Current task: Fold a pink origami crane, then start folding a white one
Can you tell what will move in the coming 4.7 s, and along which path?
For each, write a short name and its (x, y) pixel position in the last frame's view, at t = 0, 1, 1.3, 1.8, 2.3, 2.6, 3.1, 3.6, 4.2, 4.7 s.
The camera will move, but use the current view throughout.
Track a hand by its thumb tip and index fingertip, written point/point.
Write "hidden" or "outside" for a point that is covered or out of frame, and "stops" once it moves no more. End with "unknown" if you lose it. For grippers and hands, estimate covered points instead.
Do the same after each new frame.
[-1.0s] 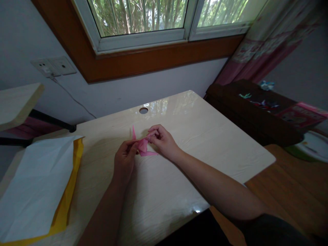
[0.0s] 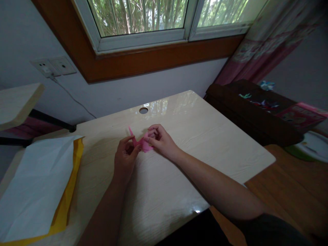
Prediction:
pink origami crane: (143, 143) (141, 142) (140, 141) (139, 142) (137, 145) (138, 140) (133, 137) (131, 137) stops
left hand: (141, 146)/(134, 138) (138, 143)/(121, 132) (137, 143)/(129, 138) (136, 143)/(132, 137) (139, 144)/(138, 144) (139, 144)/(137, 142) (133, 141)/(131, 142) (131, 140)/(129, 141) (130, 140)/(128, 142) (133, 141)/(128, 140)
right hand: (145, 140)/(148, 131) (141, 148)/(143, 134) (142, 147)/(143, 135) (145, 144)/(144, 137) (141, 148)/(141, 147) (145, 142)/(142, 132) (150, 133)/(152, 120) (150, 132)/(149, 126) (149, 132)/(150, 129) (149, 133)/(150, 131)

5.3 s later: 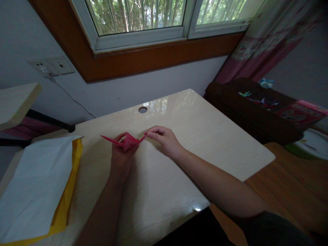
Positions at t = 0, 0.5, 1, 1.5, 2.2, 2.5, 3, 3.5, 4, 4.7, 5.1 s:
pink origami crane: (129, 142) (128, 141) (127, 139) (127, 139) (129, 139) (136, 139) (136, 139) (139, 136) (134, 141) (137, 142) (137, 144)
left hand: (139, 144)/(126, 134) (135, 143)/(131, 142) (133, 141)/(131, 140) (131, 141)/(130, 142) (131, 143)/(131, 140) (137, 145)/(137, 142) (137, 145)/(133, 145) (136, 141)/(134, 140) (134, 142)/(134, 138) (138, 146)/(140, 140) (138, 148)/(138, 140)
right hand: (147, 134)/(147, 134) (147, 134)/(147, 133) (147, 135)/(149, 136) (150, 131)/(148, 135) (140, 150)/(139, 140) (141, 143)/(142, 143) (142, 142)/(144, 146) (145, 138)/(148, 142) (139, 153)/(138, 147) (143, 145)/(139, 143) (145, 141)/(142, 140)

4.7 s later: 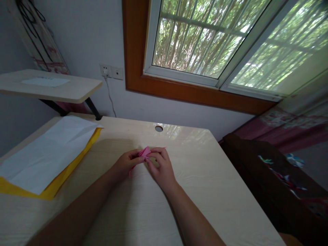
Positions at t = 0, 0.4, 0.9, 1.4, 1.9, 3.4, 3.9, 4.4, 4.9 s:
left hand: (146, 158)/(148, 154) (143, 160)/(146, 153) (141, 162)/(144, 147) (140, 155)/(141, 147) (137, 150)/(136, 148) (139, 152)/(136, 151) (141, 154)/(138, 154) (140, 152)/(138, 151) (140, 155)/(140, 154)
right hand: (149, 159)/(147, 156) (152, 157)/(150, 154) (152, 156)/(151, 154) (156, 154)/(155, 151) (155, 154)/(156, 149) (149, 158)/(150, 154) (149, 159)/(148, 155) (150, 160)/(150, 152) (147, 160)/(149, 155)

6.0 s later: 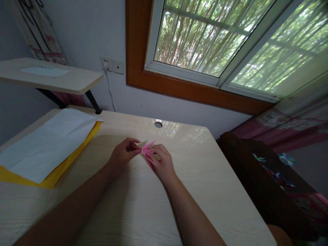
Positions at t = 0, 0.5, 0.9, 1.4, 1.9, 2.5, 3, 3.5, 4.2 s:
left hand: (141, 151)/(139, 143) (142, 151)/(139, 141) (143, 152)/(140, 147) (143, 152)/(143, 148) (146, 155)/(145, 149) (144, 153)/(145, 154) (140, 150)/(142, 141) (144, 154)/(146, 152) (141, 148)/(139, 147)
right hand: (148, 154)/(146, 152) (147, 154)/(145, 152) (146, 155)/(145, 153) (152, 150)/(150, 148) (153, 149)/(151, 147) (150, 152)/(149, 150) (150, 154)/(147, 151) (148, 155)/(145, 153) (155, 147)/(155, 145)

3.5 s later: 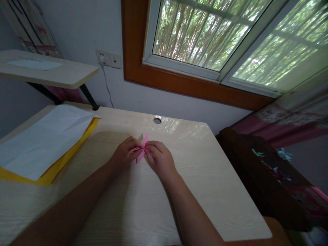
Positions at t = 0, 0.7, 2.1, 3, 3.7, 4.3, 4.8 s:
left hand: (142, 150)/(145, 148) (139, 144)/(137, 143) (140, 147)/(138, 148) (139, 145)/(136, 147) (133, 140)/(132, 141) (130, 135)/(135, 137) (134, 138)/(135, 142)
right hand: (147, 151)/(143, 149) (153, 143)/(153, 141) (148, 148)/(148, 149) (150, 146)/(149, 148) (150, 146)/(151, 150) (153, 144)/(156, 149) unknown

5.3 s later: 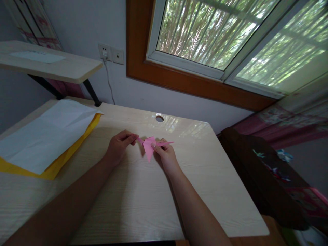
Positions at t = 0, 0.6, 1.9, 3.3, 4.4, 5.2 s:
left hand: (137, 136)/(136, 139) (140, 139)/(137, 142) (142, 143)/(142, 142) (145, 148)/(146, 147) (139, 145)/(141, 139) (143, 144)/(141, 135)

